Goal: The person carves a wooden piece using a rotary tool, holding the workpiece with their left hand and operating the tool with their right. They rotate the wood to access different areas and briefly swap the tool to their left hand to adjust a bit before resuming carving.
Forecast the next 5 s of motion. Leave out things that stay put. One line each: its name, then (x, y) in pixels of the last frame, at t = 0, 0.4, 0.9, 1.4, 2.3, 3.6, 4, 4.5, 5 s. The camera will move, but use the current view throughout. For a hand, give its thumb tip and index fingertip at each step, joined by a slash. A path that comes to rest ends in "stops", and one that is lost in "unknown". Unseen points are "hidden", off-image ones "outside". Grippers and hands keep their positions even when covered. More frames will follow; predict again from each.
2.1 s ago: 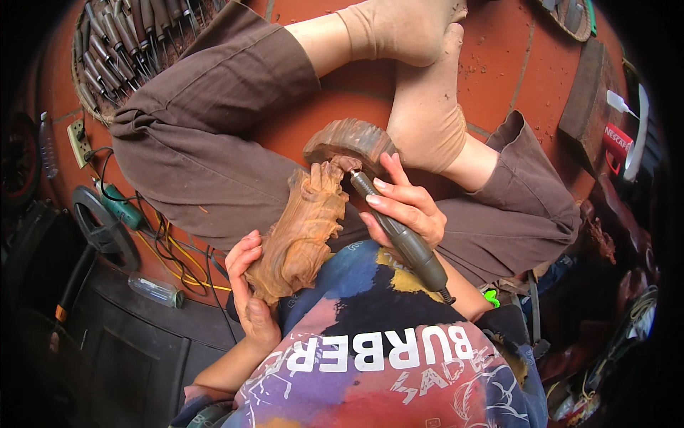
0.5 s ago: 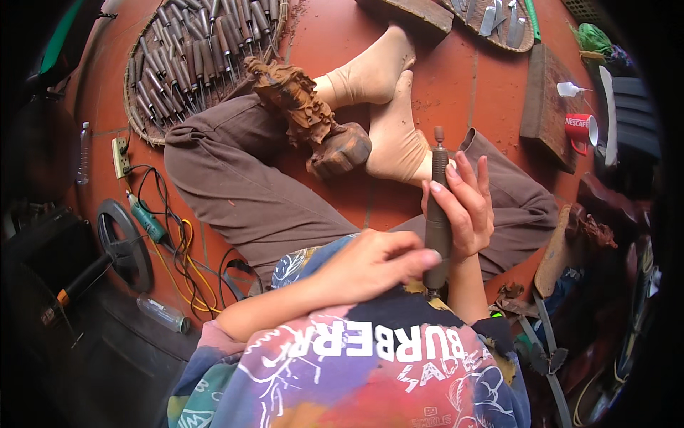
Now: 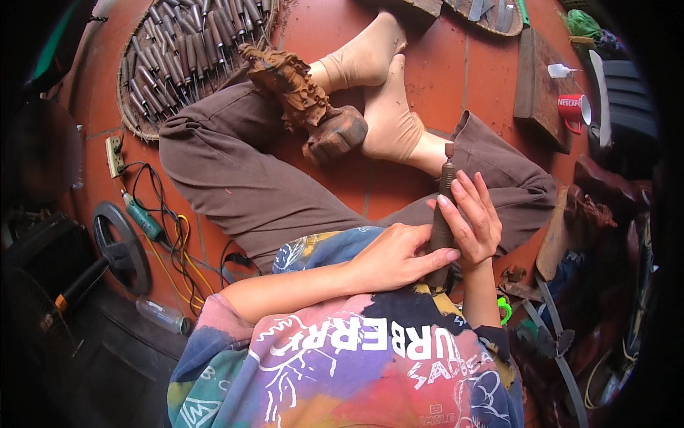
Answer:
carved wooden statue: (306, 105) (306, 105) (307, 107) (302, 119) stops
gray rotary tool handpiece: (444, 225) (426, 223) (435, 220) (382, 152) (383, 150) (353, 153) (351, 152) (361, 166) (349, 163)
cylindrical burr bit: (450, 151) (416, 144) (403, 144) (334, 104) (330, 121) (319, 106) (317, 105) (325, 116) (322, 111)
left hand: (455, 256)/(435, 256) (418, 249)/(399, 249) (251, 100)/(282, 54) (266, 145)/(247, 100) stops
right hand: (433, 208)/(439, 199) (413, 190)/(420, 183) (407, 190)/(421, 175) (354, 142)/(355, 118) (355, 147)/(352, 125) (331, 137)/(331, 116) (330, 136)/(329, 115) (339, 148)/(338, 128) (328, 146)/(333, 126)

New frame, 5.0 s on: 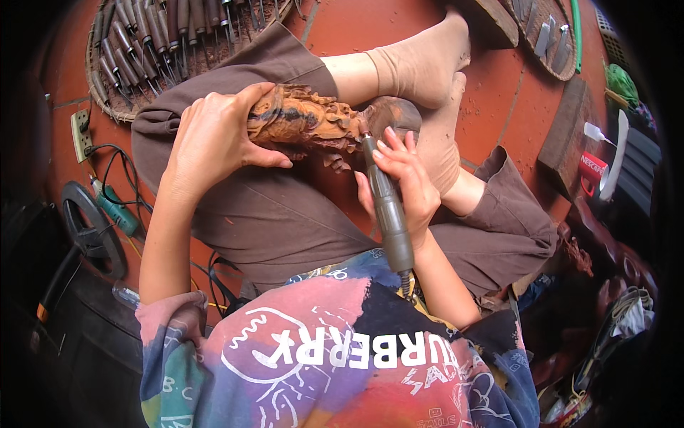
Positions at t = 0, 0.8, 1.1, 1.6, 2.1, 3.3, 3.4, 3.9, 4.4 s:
gray rotary tool handpiece: (387, 204) (453, 125) (454, 125) (453, 122) (452, 128) (395, 208) (391, 206) (387, 215) (380, 218)
cylindrical burr bit: (363, 127) (370, 124) (374, 140) (368, 130) (366, 138) (366, 134) (364, 129) (367, 139) (365, 140)
right hand: (362, 172)/(377, 156) (406, 127)/(409, 112) (409, 135)/(417, 123) (403, 131)/(410, 118) (402, 136)/(409, 125) (370, 180)/(370, 168) (367, 177)/(367, 164) (370, 186)/(367, 174) (363, 188)/(367, 170)

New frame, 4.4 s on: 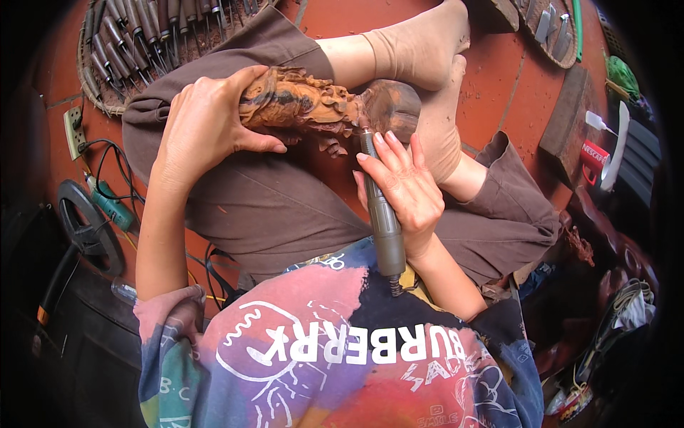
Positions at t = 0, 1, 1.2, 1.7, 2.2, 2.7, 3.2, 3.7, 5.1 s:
gray rotary tool handpiece: (381, 203) (465, 137) (470, 103) (448, 87) (444, 87) (447, 92) (443, 89) (441, 89) (384, 202)
cylindrical burr bit: (363, 122) (381, 91) (385, 113) (365, 110) (365, 115) (369, 126) (362, 110) (360, 106) (355, 126)
right hand: (362, 173)/(366, 153) (415, 137)/(421, 103) (423, 112)/(429, 93) (397, 103)/(402, 88) (394, 109)/(400, 94) (395, 114)/(399, 99) (392, 104)/(398, 91) (392, 102)/(395, 89) (360, 178)/(363, 154)

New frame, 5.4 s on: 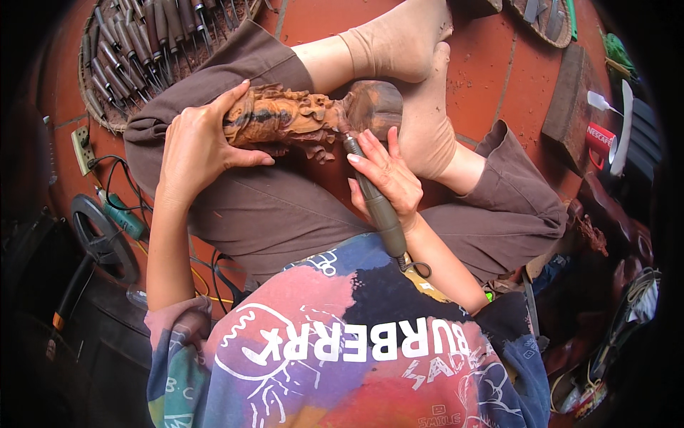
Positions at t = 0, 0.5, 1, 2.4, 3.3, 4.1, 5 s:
gray rotary tool handpiece: (376, 199) (374, 199) (376, 199) (366, 199) (412, 274) (428, 263) (377, 225)
cylindrical burr bit: (344, 127) (339, 130) (341, 127) (340, 121) (398, 194) (431, 196) hidden
left hand: (264, 160)/(245, 83) (264, 159)/(245, 83) (264, 159)/(245, 83) (260, 159)/(246, 81) (409, 236)/(416, 240) (441, 226)/(440, 236) (386, 176)/(399, 177)
right hand: (354, 176)/(349, 156) (354, 175)/(349, 155) (354, 176)/(351, 155) (349, 173)/(345, 148) (396, 249)/(409, 227) (476, 306)/(473, 315) (454, 316)/(459, 326)

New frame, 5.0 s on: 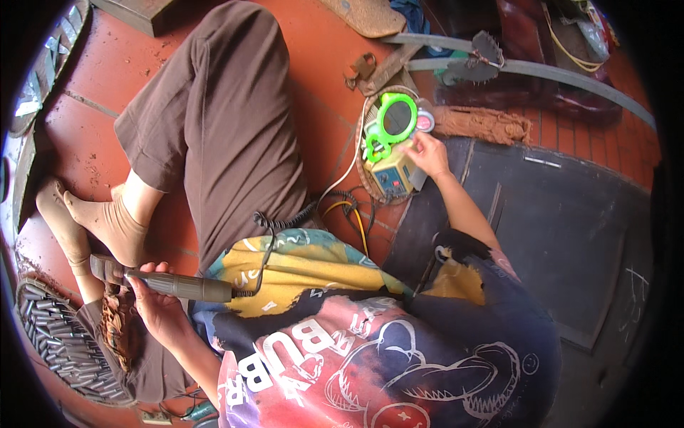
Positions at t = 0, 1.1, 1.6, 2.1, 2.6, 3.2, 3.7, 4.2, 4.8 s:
gray rotary tool handpiece: (180, 286) (176, 280) (165, 270) (167, 283) (178, 280) (177, 280) (176, 277) (173, 295) (189, 268)
left hand: (132, 287)/(142, 263) (150, 287)/(155, 269) (153, 273)/(155, 261) (156, 287)/(152, 279) (175, 276)/(188, 290) (168, 275)/(188, 295) (171, 266)/(187, 295) (179, 279)/(183, 304) (187, 246)/(186, 243)
right hand: (401, 150)/(419, 146) (198, 297)/(199, 277) (183, 284)/(193, 271) (191, 298)/(182, 279) (206, 289)/(196, 280) (204, 292)/(199, 278) (202, 296)/(194, 282) (210, 323)/(206, 316) (145, 240)/(127, 236)

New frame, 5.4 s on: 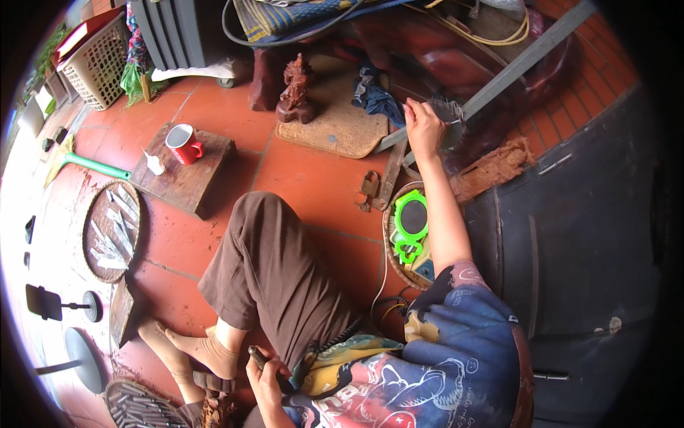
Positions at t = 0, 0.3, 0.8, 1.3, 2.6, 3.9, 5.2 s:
gray rotary tool handpiece: (269, 369) (271, 370) (267, 373) (267, 368) (240, 367) (248, 385) (238, 400)
small round burr bit: hidden hidden (456, 112) (331, 185) (199, 354) (198, 389) (222, 404)
left hand: (275, 359)/(271, 359) (276, 360)/(272, 359) (268, 363)/(263, 361) (274, 360)/(270, 358) (222, 367)/(228, 352) (205, 398)/(210, 380) (223, 406)/(232, 395)
right hand: (407, 106)/(409, 100) (427, 118)/(429, 113) (454, 117)/(458, 112) (351, 165)/(340, 176) (258, 375)/(265, 375) (435, 267)/(435, 256) (242, 407)/(225, 402)

